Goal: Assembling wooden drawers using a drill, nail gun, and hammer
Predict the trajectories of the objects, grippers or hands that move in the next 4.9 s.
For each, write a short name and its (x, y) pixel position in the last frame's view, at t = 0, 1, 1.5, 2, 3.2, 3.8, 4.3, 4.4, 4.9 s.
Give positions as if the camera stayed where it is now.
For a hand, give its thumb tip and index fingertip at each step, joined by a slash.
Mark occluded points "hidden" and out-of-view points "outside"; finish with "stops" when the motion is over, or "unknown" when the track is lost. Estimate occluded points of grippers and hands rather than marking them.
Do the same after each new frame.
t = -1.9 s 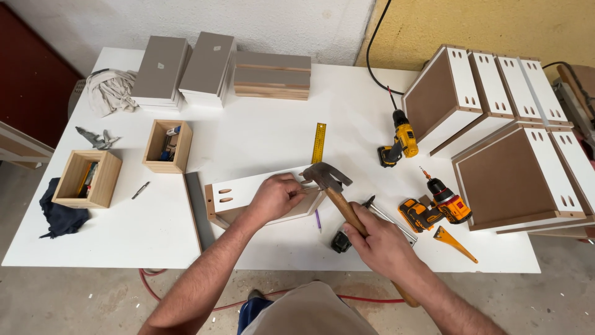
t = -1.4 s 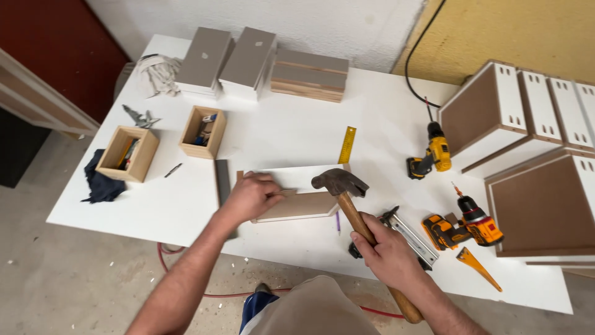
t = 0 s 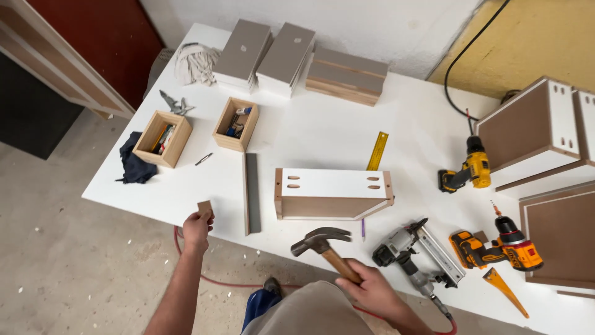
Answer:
claw hammer with wooden handle: (337, 261) (210, 206) (211, 194) stops
white drawer with brown bottom: (333, 193) (333, 193) (333, 193) (333, 193) (327, 194) (316, 209) (335, 214) (335, 214) (323, 223)
yellow try square: (377, 154) (377, 154) (377, 154) (377, 154) (422, 261) (382, 284) (305, 243) (298, 237) (290, 241)
left hand: (207, 209)/(210, 213) (219, 228)/(216, 236) (222, 217)/(210, 226) (285, 238)/(270, 248) (329, 238)/(318, 212) (298, 244)/(306, 227) (336, 205)/(342, 197) (304, 194)/(307, 183) (271, 238)/(264, 216)
right hand: (338, 279)/(335, 269) (225, 225)/(222, 226) (333, 279)/(332, 292) (384, 214)/(383, 208) (392, 247)/(390, 242) (354, 269)/(350, 265) (309, 237)/(306, 236) (305, 235)/(303, 235) (298, 235)/(299, 238)

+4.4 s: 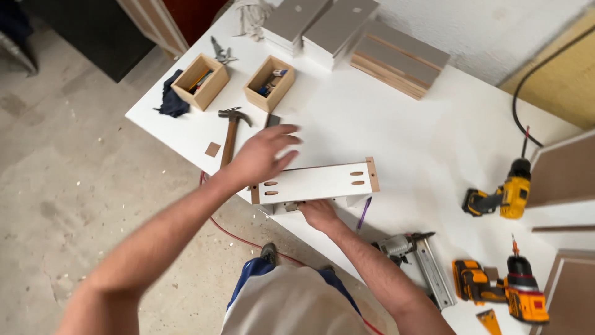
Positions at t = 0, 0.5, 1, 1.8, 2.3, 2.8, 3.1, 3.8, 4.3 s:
white drawer with brown bottom: (314, 185) (305, 192) (301, 191) (297, 195) (298, 195) (301, 195) (305, 197) (312, 191) (305, 196)
yellow try square: (293, 207) (285, 208) (278, 207) (283, 205) (286, 204) (285, 204) (284, 208) hidden hidden
left hand: (292, 157)/(300, 148) (252, 191)/(252, 169) (251, 190)/(252, 169) (248, 190)/(245, 167) (287, 184)/(293, 176) (291, 187)/(293, 183) (300, 212)/(300, 188) (308, 199)/(306, 181) (311, 204)/(281, 169)
right hand: (300, 207)/(300, 208) (294, 205)/(295, 209) (279, 209)/(286, 210) (279, 215)/(284, 208) (281, 216)/(286, 208) (281, 216)/(285, 207) (281, 216)/(287, 207) (278, 218)/(281, 204) (278, 218)/(279, 203)

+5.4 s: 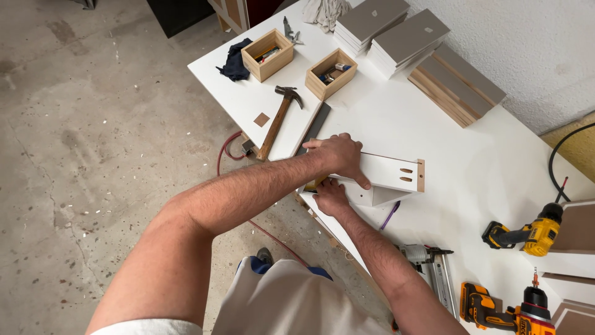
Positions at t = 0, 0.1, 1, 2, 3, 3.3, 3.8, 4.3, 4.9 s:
white drawer with brown bottom: (364, 174) (366, 174) (366, 172) (364, 171) (358, 172) (358, 172) (363, 168) (364, 181) (351, 216)
yellow try square: (314, 183) (314, 184) hidden hidden (396, 248) (471, 205) (470, 184) (469, 175) (469, 175)
silver pneumatic nail gun: (430, 266) (430, 266) (430, 266) (430, 266) (430, 266) (430, 266) (430, 266) (431, 270) (521, 215)
left hand: (369, 189)/(355, 151) (365, 193)/(360, 149) (350, 177)/(357, 158) (351, 177)/(356, 159) (349, 180)/(355, 159) (348, 179)/(353, 155) (349, 178)/(354, 156) (346, 190)/(357, 171) (328, 225)/(348, 209)
right hand: (314, 195)/(318, 185) (314, 194)/(318, 184) (311, 194)/(315, 181) (310, 196)/(313, 185) (340, 258)/(346, 256) (411, 231)/(427, 227) (430, 221)/(445, 223) (405, 285)/(416, 280) (504, 248)/(518, 274)

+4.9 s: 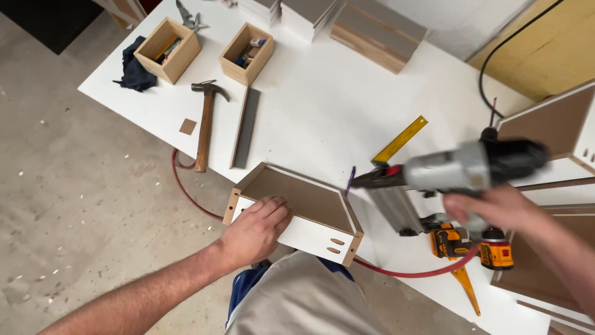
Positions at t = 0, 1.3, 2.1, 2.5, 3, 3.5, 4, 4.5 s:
white drawer with brown bottom: (296, 214) (297, 203) (296, 203) (296, 202) (296, 202) (298, 202) (306, 188) (306, 182)
silver pneumatic nail gun: (444, 179) (339, 143) (338, 142) (335, 140) (333, 141) (335, 143) (415, 117) (423, 265)
left hand: (275, 232)/(291, 209) (282, 221)/(295, 213) (281, 221)/(293, 212) (281, 221)/(294, 212) (283, 219)/(295, 211) (285, 220)/(295, 212) (286, 192)/(299, 174) (289, 190)/(306, 158)
right hand: (445, 200)/(462, 221) (339, 164)/(353, 179) (344, 164)/(347, 179) (341, 166)/(365, 168) (340, 166)/(369, 164) (341, 166)/(352, 177) (397, 132)/(406, 174) (405, 263)/(402, 295)

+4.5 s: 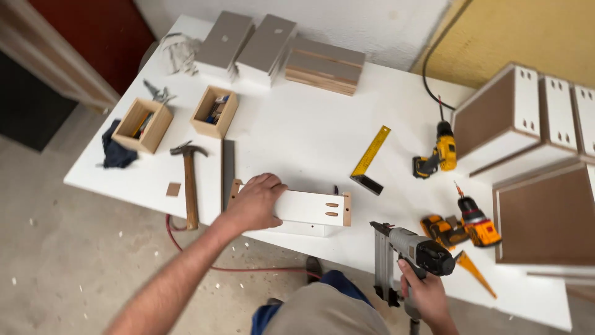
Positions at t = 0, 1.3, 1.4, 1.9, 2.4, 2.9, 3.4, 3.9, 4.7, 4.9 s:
white drawer with brown bottom: (290, 209) (275, 201) (273, 203) (261, 203) (261, 204) (262, 207) (266, 206) (267, 207) (276, 200) (276, 200)
silver pneumatic nail gun: (409, 256) (362, 246) (349, 243) (329, 233) (327, 229) (338, 233) (344, 219) (343, 219) (321, 248) (320, 246)
left hand: (277, 221)/(285, 188) (288, 174)/(269, 170) (288, 178)/(276, 175) (274, 169)/(264, 170) (279, 171)/(268, 174) (279, 174)/(267, 176) (295, 170)/(283, 172) (295, 169)/(283, 172) (281, 195)/(270, 184) (281, 196)/(270, 184)
right hand: (401, 261)/(407, 293) (361, 259)/(359, 252) (349, 254)/(344, 260) (326, 241)/(321, 264) (324, 236)/(320, 259) (335, 237)/(328, 262) (339, 223)/(332, 247) (338, 224)/(331, 248) (319, 255)/(317, 279) (318, 254)/(316, 277)

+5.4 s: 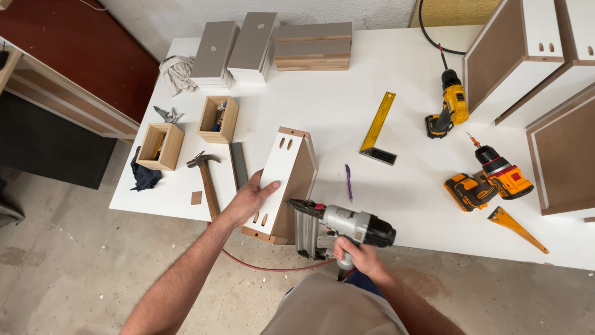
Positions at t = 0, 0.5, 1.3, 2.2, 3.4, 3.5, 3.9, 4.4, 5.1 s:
white drawer with brown bottom: (281, 186) (282, 186) (282, 186) (278, 188) (283, 165) (286, 164) (292, 156) (301, 149) (299, 169)
silver pneumatic nail gun: (339, 229) (333, 241) (332, 240) (369, 224) (404, 201) (404, 200) (406, 198) (412, 197) (412, 197)
left hand: (278, 181)/(274, 172) (275, 196)/(271, 182) (275, 196)/(271, 184) (239, 193)/(256, 187) (275, 137)/(266, 146) (276, 136)/(265, 148) (275, 133)/(277, 137) (299, 179)/(309, 162) (239, 207)/(238, 208)
right hand: (339, 238)/(341, 259) (335, 250)/(339, 269) (331, 250)/(335, 269) (368, 241)/(367, 256) (392, 223)/(399, 206) (391, 223)/(399, 206) (389, 216)/(395, 211) (315, 136)/(314, 140) (301, 142)/(304, 145)

